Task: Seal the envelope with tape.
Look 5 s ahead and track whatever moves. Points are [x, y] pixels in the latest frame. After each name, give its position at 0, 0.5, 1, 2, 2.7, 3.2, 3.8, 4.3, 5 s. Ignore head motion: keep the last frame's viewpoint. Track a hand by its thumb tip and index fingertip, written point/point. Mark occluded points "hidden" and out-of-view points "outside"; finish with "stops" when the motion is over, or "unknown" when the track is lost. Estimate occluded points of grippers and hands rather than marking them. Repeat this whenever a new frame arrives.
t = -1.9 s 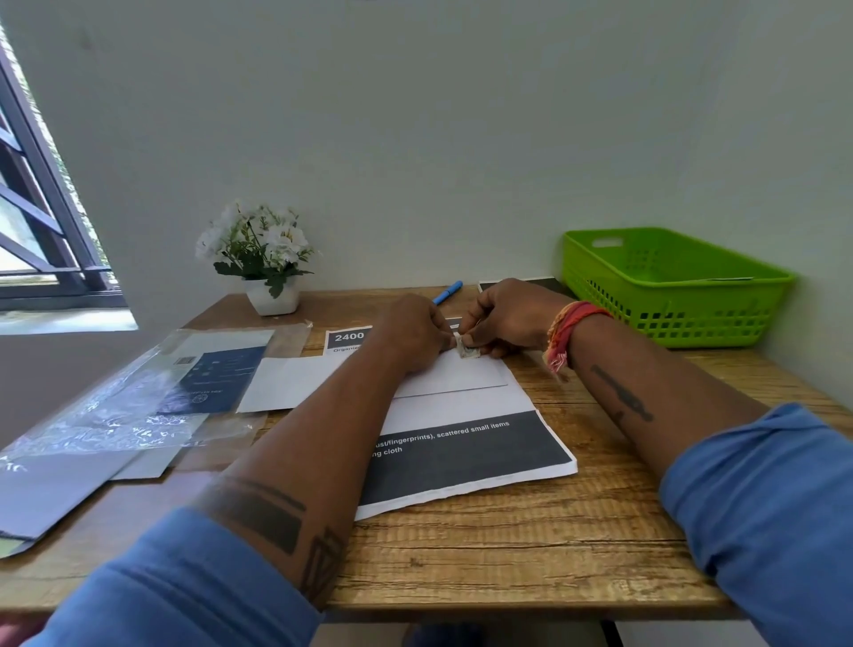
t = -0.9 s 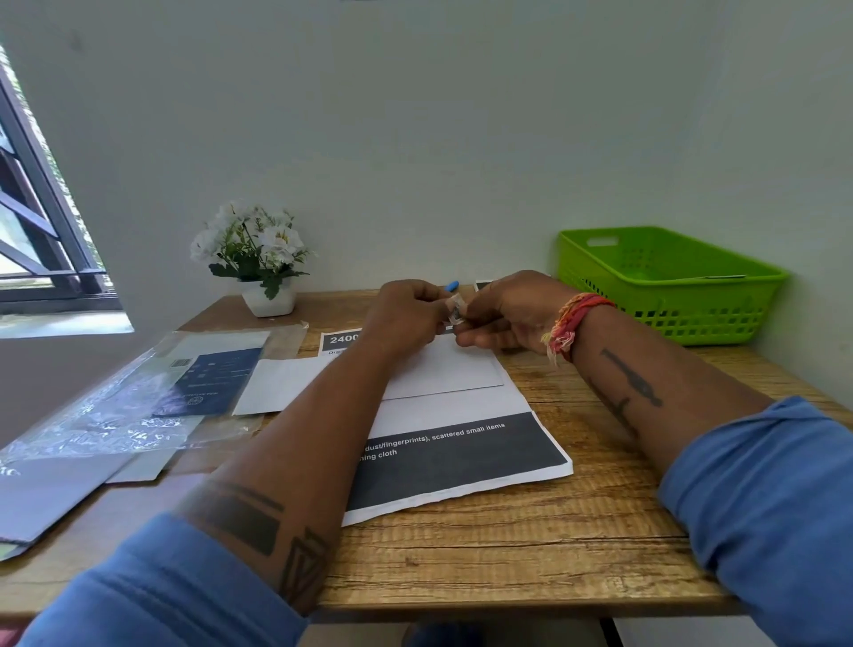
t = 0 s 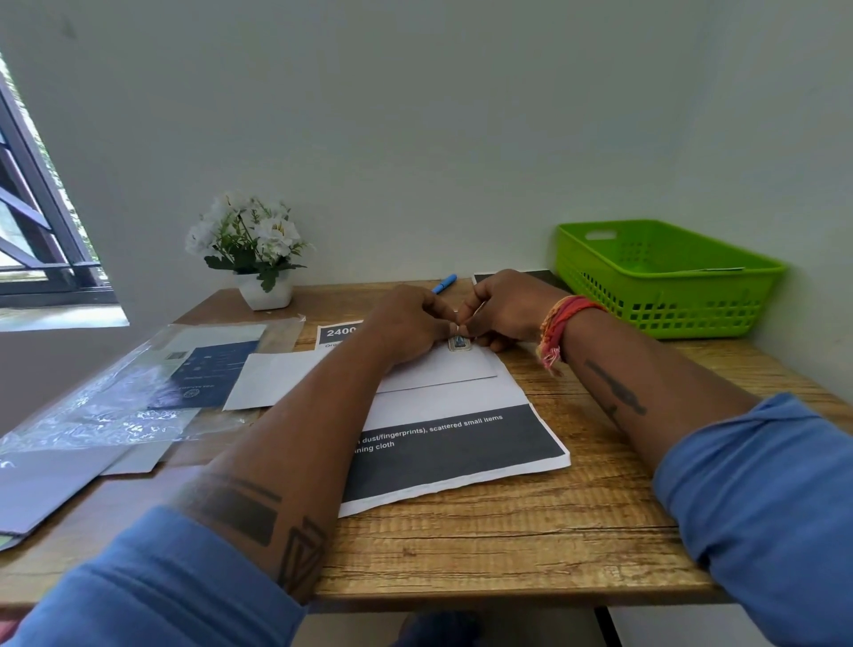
white envelope: [363, 371] [363, 371] [366, 370] [366, 369] [364, 368] [363, 368] [363, 354] [370, 341] [378, 345]
small piece of clear tape with stamp: [458, 339] [456, 337] [455, 337] [451, 337] [452, 337] [454, 336] [453, 308] [457, 291] [468, 290]
left hand: [456, 324]/[457, 319] [456, 331]/[456, 322] [447, 328]/[450, 324] [444, 326]/[434, 335] [447, 314]/[435, 327] [452, 332]/[448, 335] [456, 299]/[442, 313] [451, 280]/[443, 284] [455, 280]/[452, 289]
right hand: [464, 330]/[462, 326] [459, 334]/[459, 328] [452, 342]/[465, 338] [446, 339]/[473, 339] [452, 338]/[473, 335] [453, 332]/[468, 328] [454, 311]/[468, 319] [460, 290]/[470, 299] [462, 305]/[456, 306]

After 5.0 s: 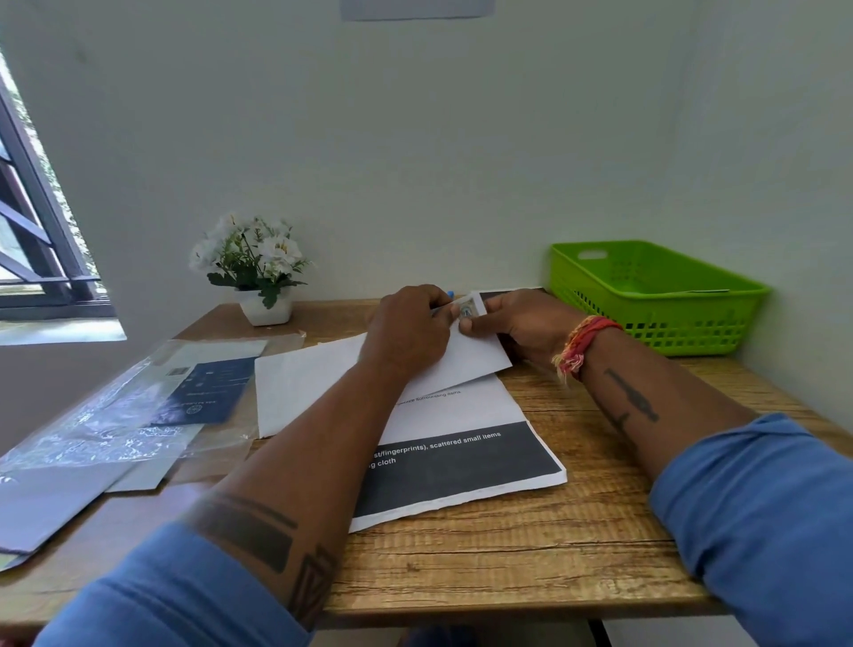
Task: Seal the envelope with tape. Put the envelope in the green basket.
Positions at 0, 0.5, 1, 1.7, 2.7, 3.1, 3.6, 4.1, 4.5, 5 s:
white envelope: [378, 362] [393, 356] [450, 295] [458, 289] [602, 250] [653, 279] [638, 286] [674, 289] stops
printed paper sheet: [428, 418] [428, 418] [428, 418] [428, 418] [428, 418] [428, 418] [428, 418] [429, 418] [429, 414] [424, 372]
small piece of clear tape with stamp: [467, 308] [476, 307] [526, 264] hidden [639, 187] hidden hidden hidden hidden hidden
left hand: [453, 299]/[450, 307] [445, 298]/[444, 302] [389, 291]/[344, 273] [361, 290]/[364, 296] [549, 295]/[553, 290] [615, 284]/[626, 287] [485, 304]/[497, 313] [470, 383]/[400, 355] [464, 385]/[404, 349] [354, 319]/[325, 305]
right hand: [460, 323]/[454, 323] [469, 299]/[480, 310] [513, 262]/[515, 268] [533, 244]/[531, 257] [616, 197]/[661, 196] [675, 268]/[649, 267] [672, 283]/[639, 282] [437, 325]/[429, 322] [417, 348]/[418, 322] [460, 281]/[472, 278]

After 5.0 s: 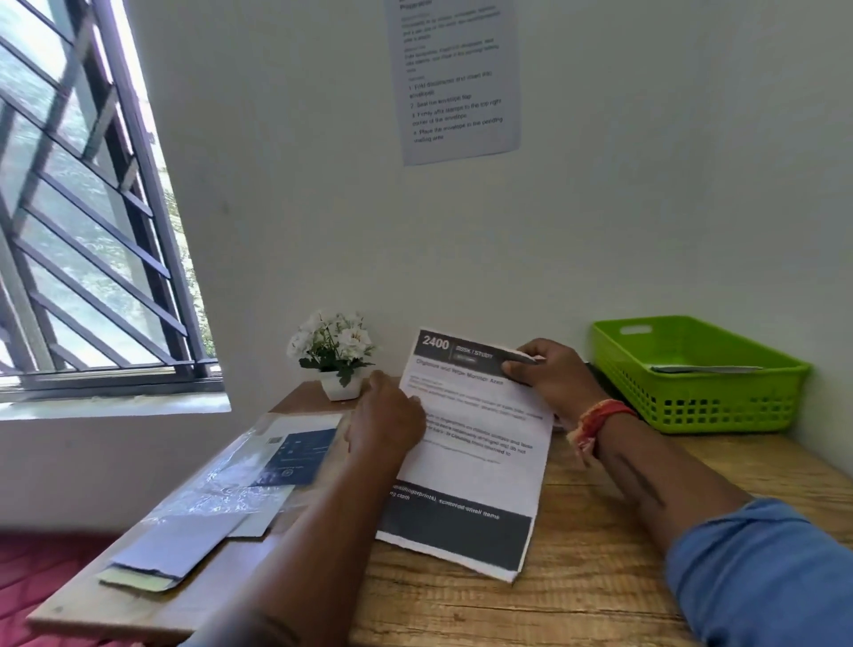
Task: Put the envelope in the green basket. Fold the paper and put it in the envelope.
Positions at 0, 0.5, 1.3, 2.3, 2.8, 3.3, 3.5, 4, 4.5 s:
printed paper sheet: [467, 447] [430, 450] [424, 467] [433, 475] [432, 478] [434, 478] [434, 479] [429, 474] [428, 473]
left hand: [413, 398]/[390, 386] [431, 375]/[434, 376] [441, 395]/[455, 381] [453, 421]/[476, 409] [448, 423]/[476, 411] [447, 422]/[471, 422] [447, 423]/[468, 426] [445, 416]/[430, 404] [444, 414]/[435, 406]
right hand: [501, 365]/[512, 362] [482, 391]/[483, 398] [474, 429]/[477, 426] [489, 464]/[503, 453] [516, 501]/[509, 467] [494, 424]/[472, 425] [493, 420]/[469, 415] [460, 411]/[479, 415] [468, 413]/[481, 419]

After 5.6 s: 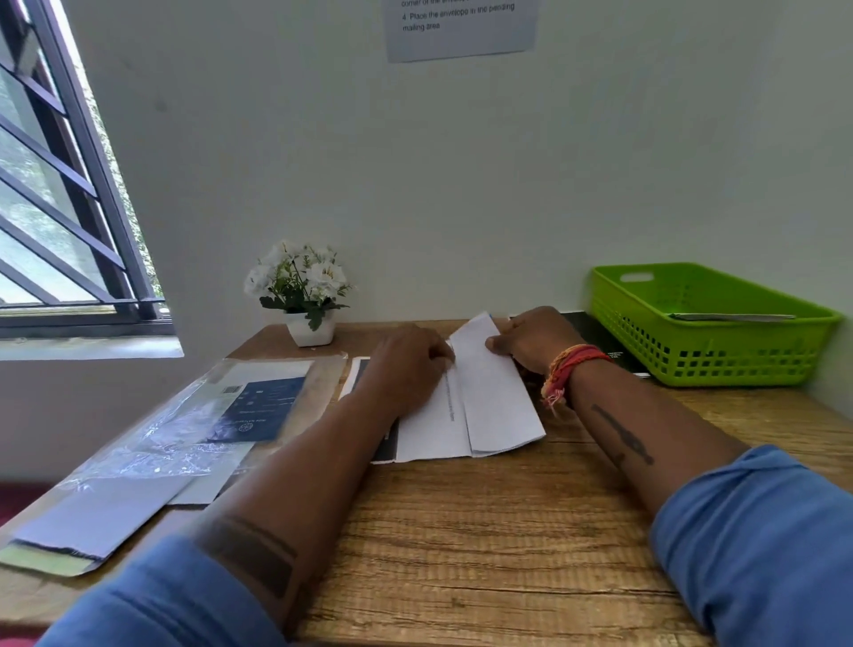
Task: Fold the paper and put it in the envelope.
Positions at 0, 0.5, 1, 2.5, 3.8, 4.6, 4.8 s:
printed paper sheet: [450, 404] [437, 412] [431, 410] [438, 411] [439, 411] [428, 409] [428, 408]
left hand: [443, 357]/[452, 355] [424, 331]/[429, 323] [430, 362]/[435, 343] [427, 382]/[460, 357] [429, 376]/[445, 357] [411, 376]/[409, 374] [410, 375]/[412, 368]
right hand: [487, 336]/[501, 345] [452, 357]/[449, 355] [456, 374]/[451, 373] [469, 412]/[492, 394] [471, 368]/[459, 358] [421, 382]/[438, 392] [447, 364]/[456, 365]

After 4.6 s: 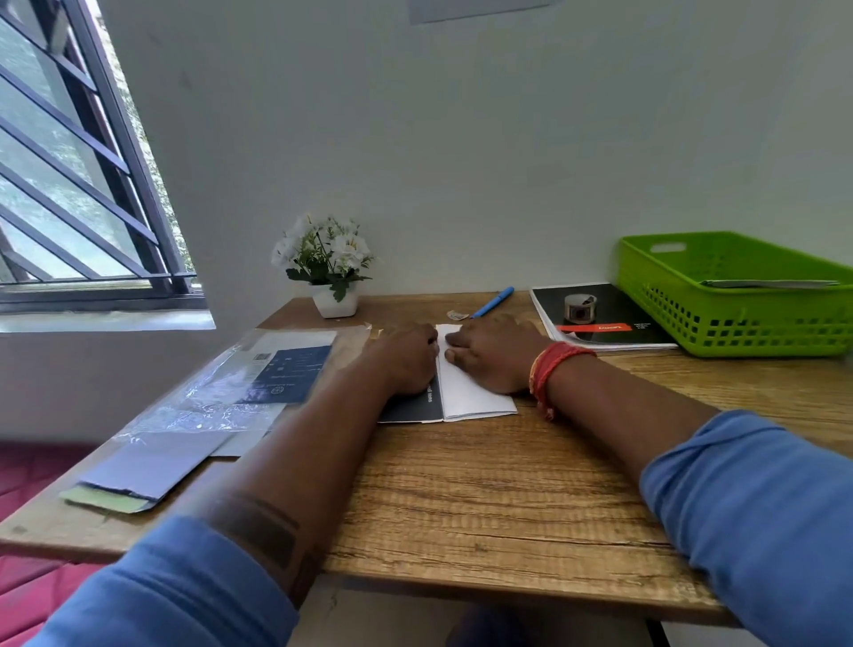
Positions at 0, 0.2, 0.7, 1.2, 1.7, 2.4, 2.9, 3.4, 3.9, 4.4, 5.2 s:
printed paper sheet: [450, 378] [450, 376] [471, 380] [475, 382] [482, 377] [480, 369] [463, 368] [462, 372] [467, 378] stops
left hand: [433, 345]/[431, 343] [433, 343]/[434, 337] [449, 351]/[445, 334] [449, 354]/[449, 335] [456, 351]/[451, 350] [476, 351]/[468, 345] [425, 297]/[432, 318] [431, 329]/[434, 319] [449, 341]/[456, 329] [440, 351]/[454, 328] [441, 352]/[451, 329]
right hand: [443, 350]/[460, 361] [469, 333]/[478, 335] [476, 326]/[481, 314] [475, 326]/[474, 315] [485, 336]/[498, 331] [469, 285]/[471, 316] [462, 316]/[462, 317] [473, 343]/[466, 330] [474, 321]/[481, 329] [462, 324]/[480, 325] [474, 355]/[492, 348]

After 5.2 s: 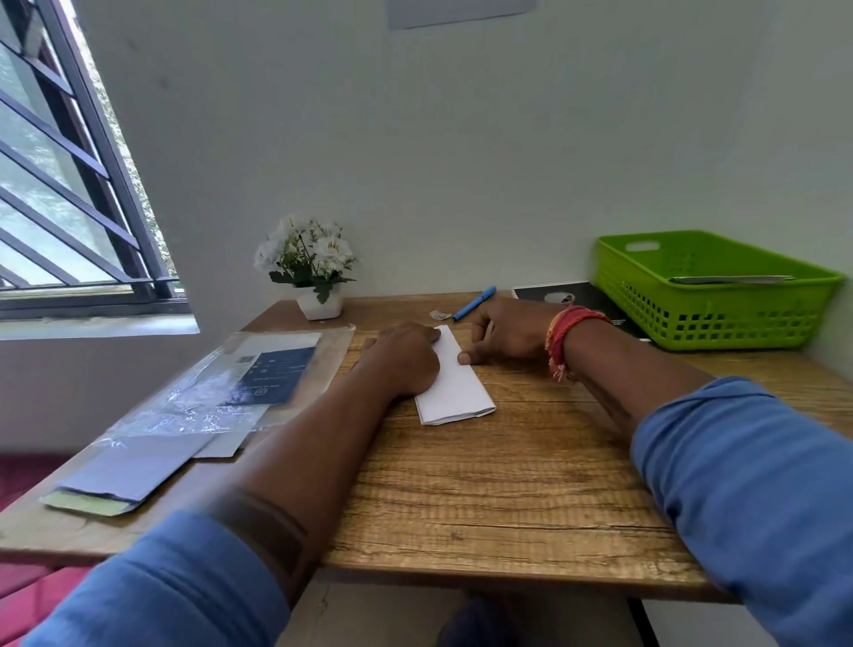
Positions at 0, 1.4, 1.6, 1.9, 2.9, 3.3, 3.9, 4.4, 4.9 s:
printed paper sheet: [449, 378] [451, 377] [453, 376] [452, 376] [451, 377] [451, 378] [440, 379] [422, 385] [422, 385]
left hand: [424, 351]/[434, 329] [423, 351]/[430, 329] [424, 350]/[431, 330] [425, 350]/[431, 331] [424, 351]/[428, 329] [424, 354]/[429, 328] [395, 325]/[409, 313] outside/[77, 447] outside/[19, 471]
right hand: [455, 353]/[473, 346] [478, 334]/[439, 329] [472, 328]/[435, 318] [443, 339]/[454, 313] [467, 380]/[462, 325] [479, 399]/[464, 334] [431, 342]/[424, 331] [67, 544]/[100, 457] outside/[1, 525]

